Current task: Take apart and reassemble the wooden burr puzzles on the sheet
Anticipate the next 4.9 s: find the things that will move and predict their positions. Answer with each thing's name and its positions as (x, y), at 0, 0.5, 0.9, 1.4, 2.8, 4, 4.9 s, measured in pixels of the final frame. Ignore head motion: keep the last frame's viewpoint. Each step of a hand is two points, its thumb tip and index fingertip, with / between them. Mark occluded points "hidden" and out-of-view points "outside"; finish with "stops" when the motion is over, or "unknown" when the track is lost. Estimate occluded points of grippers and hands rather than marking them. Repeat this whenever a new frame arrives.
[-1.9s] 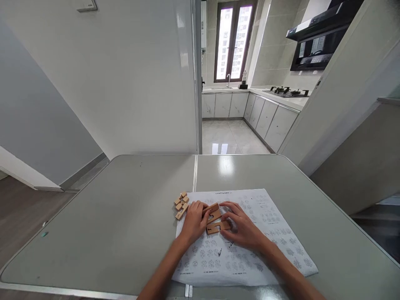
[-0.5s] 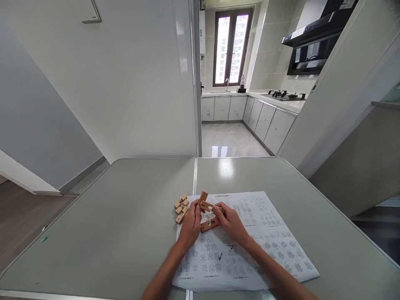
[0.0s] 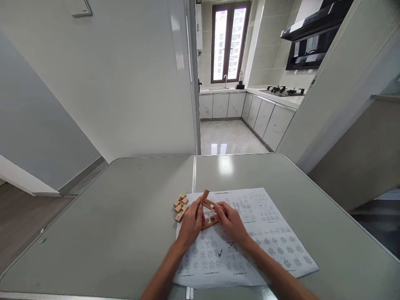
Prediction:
dark wooden slotted slat: (204, 197) (206, 198) (206, 199) (206, 199) (205, 198) (212, 203) (214, 204)
left hand: (202, 206)/(205, 196) (204, 208)/(207, 195) (204, 208)/(207, 195) (205, 209)/(207, 195) (203, 208)/(205, 193) (210, 215)/(214, 198) (212, 217)/(213, 207)
right hand: (216, 206)/(213, 213) (216, 206)/(212, 211) (216, 206)/(213, 212) (217, 206)/(213, 211) (216, 206)/(211, 205) (213, 206)/(214, 210) (219, 201)/(218, 208)

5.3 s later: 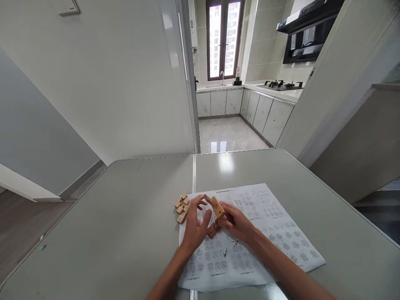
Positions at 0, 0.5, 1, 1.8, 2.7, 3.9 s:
dark wooden slotted slat: (217, 207) (209, 205) (203, 202) stops
dark wooden notched slat: (211, 202) (205, 204) (201, 204) stops
left hand: (209, 209)/(207, 198) (203, 203)/(208, 204) (198, 199)/(202, 201) stops
right hand: (220, 202)/(221, 211) (217, 204)/(217, 216) (209, 230)/(209, 222) (210, 239)/(215, 226) (208, 243)/(214, 230) (220, 207)/(224, 215)

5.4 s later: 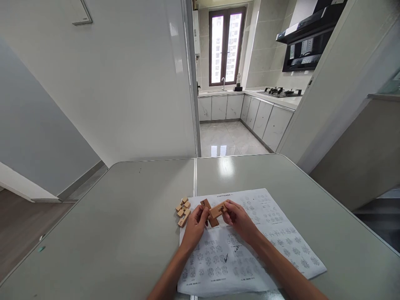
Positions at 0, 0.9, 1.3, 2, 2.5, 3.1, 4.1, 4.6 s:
dark wooden slotted slat: (214, 212) (214, 212) (214, 213) (211, 218) (210, 216) (230, 191) (252, 190) (252, 190)
dark wooden notched slat: (210, 213) (208, 212) (208, 212) (209, 211) (212, 213) (229, 189) (250, 189) (252, 190)
dark wooden C-notched slat: (221, 209) (220, 209) (219, 209) (216, 215) (216, 216) (230, 193) (252, 192) (251, 191)
left hand: (208, 208)/(210, 215) (206, 206)/(210, 212) (206, 206)/(210, 213) (203, 208)/(213, 201) (215, 216)/(211, 201) (213, 212)/(208, 199) (213, 212)/(212, 208) (213, 212)/(213, 210)
right hand: (225, 202)/(228, 213) (224, 203)/(225, 212) (223, 204)/(222, 212) (217, 211)/(215, 215) (218, 212)/(214, 215) (231, 197)/(229, 198) (248, 188)/(249, 190) (236, 194)/(236, 197)

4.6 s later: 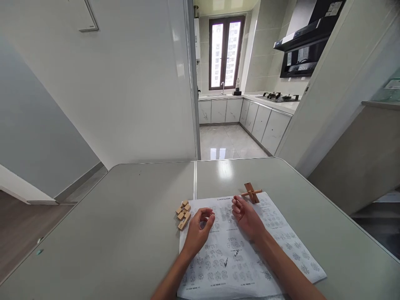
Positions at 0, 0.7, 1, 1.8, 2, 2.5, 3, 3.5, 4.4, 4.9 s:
light wooden marked bar: (184, 221) (184, 221) (184, 221) (184, 221) (184, 221) (184, 221) (186, 220) (183, 221) (221, 264) (222, 265)
light wooden notched block: (182, 207) (182, 207) (182, 207) (182, 207) (182, 207) (182, 207) (183, 205) (181, 206) (217, 242) (218, 242)
light wooden notched block: (184, 212) (184, 212) (184, 212) (184, 212) (184, 212) (184, 212) (185, 211) (183, 212) (219, 251) (222, 252)
left hand: (214, 215)/(214, 213) (214, 215)/(215, 213) (214, 215)/(215, 213) (214, 215)/(216, 214) (214, 214)/(216, 213) (213, 216)/(215, 213) (192, 218)/(187, 204) (186, 219)/(181, 207) (220, 264)/(219, 242) (220, 267)/(224, 248)
right hand: (237, 197)/(236, 199) (218, 212)/(219, 216) (216, 213)/(217, 217) (216, 213)/(216, 217) (216, 213)/(217, 217) (216, 213)/(217, 218) (216, 214)/(217, 219) (216, 215)/(216, 219) (233, 256)/(230, 258) (235, 264)/(231, 266)

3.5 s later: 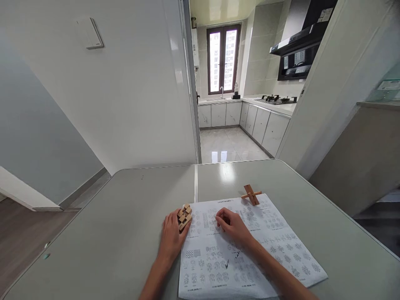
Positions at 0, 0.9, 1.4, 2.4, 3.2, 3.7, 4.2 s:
light wooden marked bar: (185, 223) (222, 266) (223, 267) (223, 270) (223, 270) (227, 254) (226, 256)
light wooden notched block: (183, 209) (218, 244) (220, 244) (221, 246) (214, 240) (210, 240) (202, 241)
light wooden notched block: (185, 215) (221, 253) (225, 253) (227, 256) (231, 253) stops
left hand: (188, 221)/(183, 211) (221, 266)/(220, 244) (222, 268)/(225, 249) (224, 277)/(223, 249) (213, 248)/(212, 240) (209, 244)/(208, 241) (201, 240)/(202, 245)
right hand: (217, 217)/(217, 221) (233, 258)/(231, 260) (235, 265)/(232, 267) (232, 269)/(225, 262) (230, 274)/(227, 270) (234, 258)/(232, 254) (232, 261)/(231, 258)

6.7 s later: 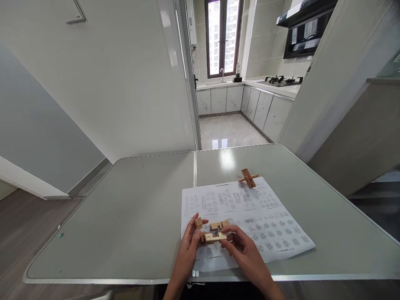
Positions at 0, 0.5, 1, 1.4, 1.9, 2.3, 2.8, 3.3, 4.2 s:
light wooden marked bar: (216, 238) (217, 234) (218, 234) (217, 237) (215, 237) (217, 237) (215, 234) (203, 225) (211, 236)
light wooden notched block: (200, 228) (204, 227) (205, 227) (210, 229) (215, 241) (217, 244) (216, 240) (205, 231) (214, 242)
light wooden notched block: (219, 226) (219, 226) (219, 226) (219, 226) (219, 226) (219, 226) (219, 226) (220, 225) (225, 232)
left hand: (199, 229)/(200, 214) (206, 235)/(203, 214) (208, 236)/(204, 214) (213, 242)/(208, 216) (223, 253)/(216, 223) (225, 263)/(218, 228) (222, 253)/(215, 226) (208, 234)/(203, 219) (226, 255)/(213, 227)
right hand: (222, 239)/(221, 235) (224, 236)/(223, 232) (226, 237)/(225, 232) (224, 240)/(223, 235) (223, 240)/(222, 236) (226, 240)/(223, 235) (226, 239)/(223, 232) (226, 236)/(221, 223) (225, 236)/(227, 233)

